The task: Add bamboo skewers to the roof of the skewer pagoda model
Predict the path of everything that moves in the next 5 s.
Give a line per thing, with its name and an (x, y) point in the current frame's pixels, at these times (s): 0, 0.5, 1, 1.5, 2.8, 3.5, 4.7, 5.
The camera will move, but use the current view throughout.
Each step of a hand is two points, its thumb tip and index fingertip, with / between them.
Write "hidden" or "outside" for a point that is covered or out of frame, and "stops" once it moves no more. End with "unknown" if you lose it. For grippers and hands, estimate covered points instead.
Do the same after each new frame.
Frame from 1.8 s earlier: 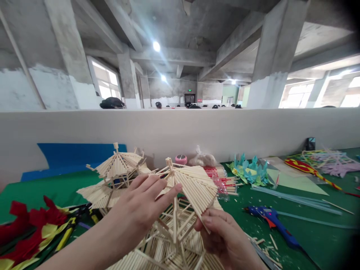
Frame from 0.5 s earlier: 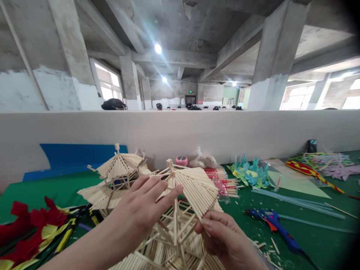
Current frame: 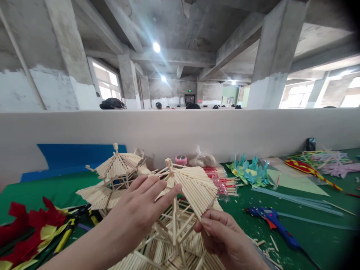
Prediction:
left hand: (154, 199)/(180, 189) (154, 199)/(180, 189) (154, 198)/(181, 190) (155, 197)/(181, 189) (155, 199)/(181, 189) (154, 199)/(181, 189) (152, 199)/(181, 191) (172, 209)/(195, 200)

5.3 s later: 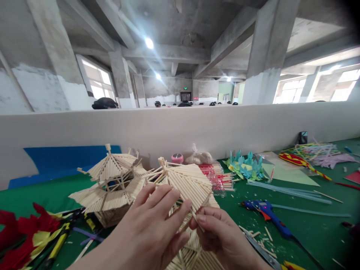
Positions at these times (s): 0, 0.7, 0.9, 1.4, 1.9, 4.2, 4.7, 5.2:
short bamboo skewer: (192, 209) (191, 211) (191, 211) (191, 211) (192, 211) (225, 257) outside outside
red and yellow handled snips: (278, 264) (278, 264) (278, 264) (278, 264) (278, 264) (278, 264) (278, 264) outside
left hand: (188, 227)/(193, 209) (186, 240)/(190, 208) (180, 236)/(190, 206) (179, 234)/(190, 207) (183, 233)/(190, 207) outside outside outside
right hand: (197, 216)/(194, 230) (196, 215)/(193, 229) (196, 215)/(192, 229) (196, 215)/(193, 228) (197, 217)/(194, 229) outside outside outside/(292, 258)

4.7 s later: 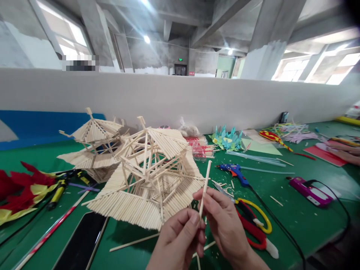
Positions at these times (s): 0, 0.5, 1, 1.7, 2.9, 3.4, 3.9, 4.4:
short bamboo skewer: (205, 191) (209, 197) (216, 210) (215, 207) (226, 231) (230, 247) (218, 231) (217, 229)
red and yellow handled snips: (242, 211) (237, 204) (240, 207) (255, 226) (269, 230) (260, 227) (272, 264) outside
left hand: (203, 217)/(204, 229) (207, 216)/(210, 223) (213, 226)/(218, 238) (214, 225)/(219, 235) unknown
right hand: (204, 196)/(196, 201) (242, 203)/(239, 193) (251, 211)/(248, 208) (262, 238)/(253, 227) (247, 238)/(257, 229) (240, 236)/(248, 225) (260, 269)/(259, 242) outside/(258, 249)

